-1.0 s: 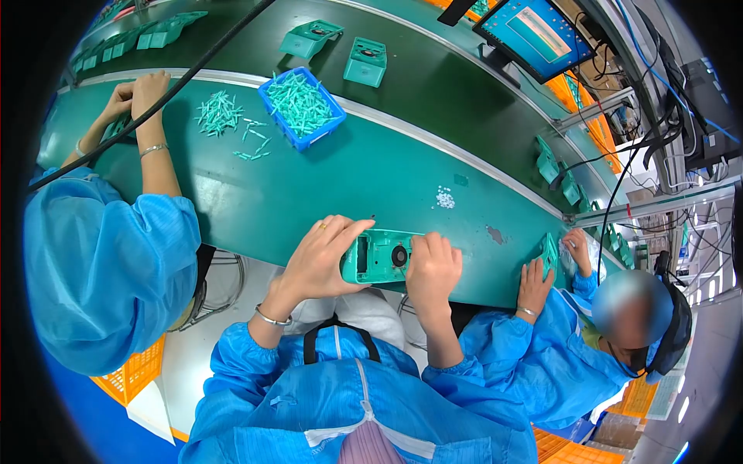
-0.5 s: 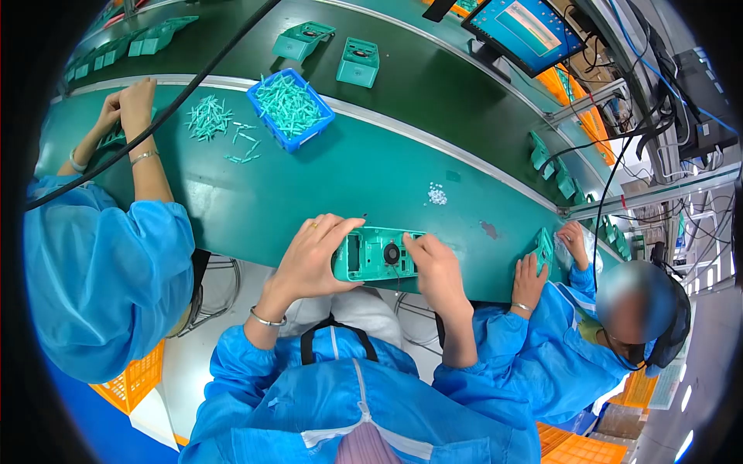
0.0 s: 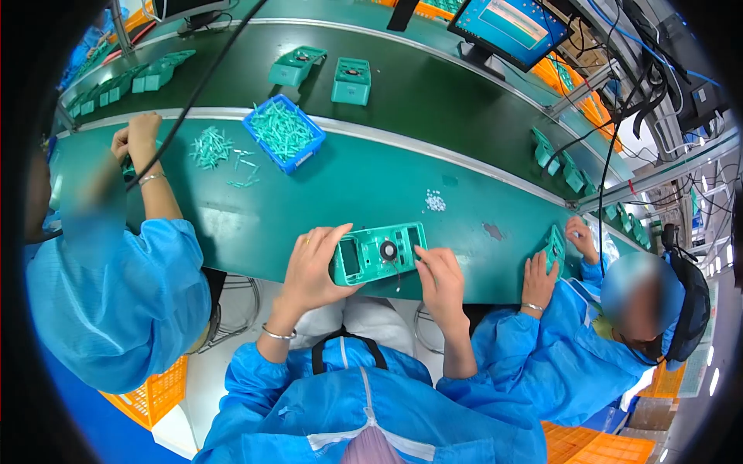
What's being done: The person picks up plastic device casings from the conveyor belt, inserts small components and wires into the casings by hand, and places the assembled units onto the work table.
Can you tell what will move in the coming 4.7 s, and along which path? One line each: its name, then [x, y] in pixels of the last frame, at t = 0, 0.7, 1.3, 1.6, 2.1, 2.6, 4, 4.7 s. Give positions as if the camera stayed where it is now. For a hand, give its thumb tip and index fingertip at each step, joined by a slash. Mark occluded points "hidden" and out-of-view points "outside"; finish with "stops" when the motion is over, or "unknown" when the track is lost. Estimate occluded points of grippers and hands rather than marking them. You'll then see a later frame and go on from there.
green plastic casing: [380, 253] [395, 224] [454, 110] [471, 110] stops
green plastic casing: [352, 81] [352, 81] [352, 81] [352, 81] [352, 81] [368, 86] [383, 227] [383, 229]
left hand: [359, 284]/[352, 228] [326, 288]/[318, 240] [367, 232]/[371, 224] [389, 215]/[379, 211] [401, 188]/[389, 189] [397, 179]/[385, 180] [394, 168]/[393, 164] [393, 169]/[393, 166]
right hand: [420, 264]/[416, 248] [356, 280]/[367, 266] [457, 135]/[459, 124] [444, 139]/[447, 118] [397, 148]/[396, 106] [392, 120]/[391, 102] [449, 205]/[449, 204] [443, 197]/[444, 195]

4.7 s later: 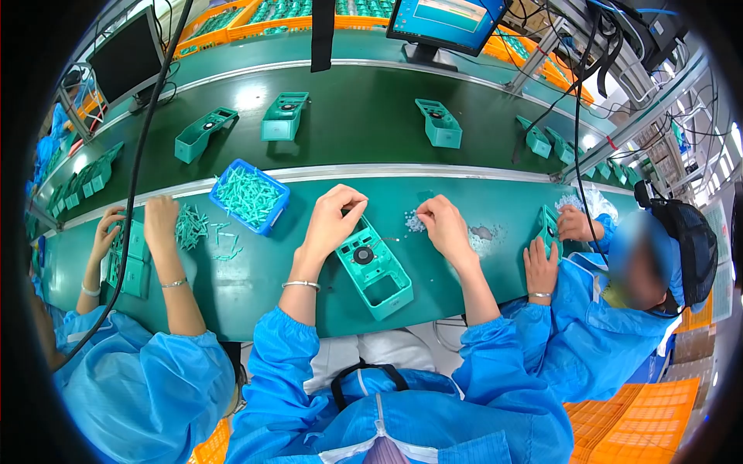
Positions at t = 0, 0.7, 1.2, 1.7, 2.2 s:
green plastic casing: [370, 264] [368, 267] [356, 282] [362, 305] [366, 305]
small white component: hidden [420, 213] [387, 258] [364, 279] [363, 283]
left hand: [363, 204]/[363, 201] [353, 230]/[361, 222] [318, 275]/[328, 263] [335, 308]/[344, 285] [339, 306]/[345, 287]
right hand: [422, 215]/[422, 213] [423, 218]/[423, 215] [389, 262]/[387, 260] [369, 281]/[370, 279] [365, 286]/[368, 285]

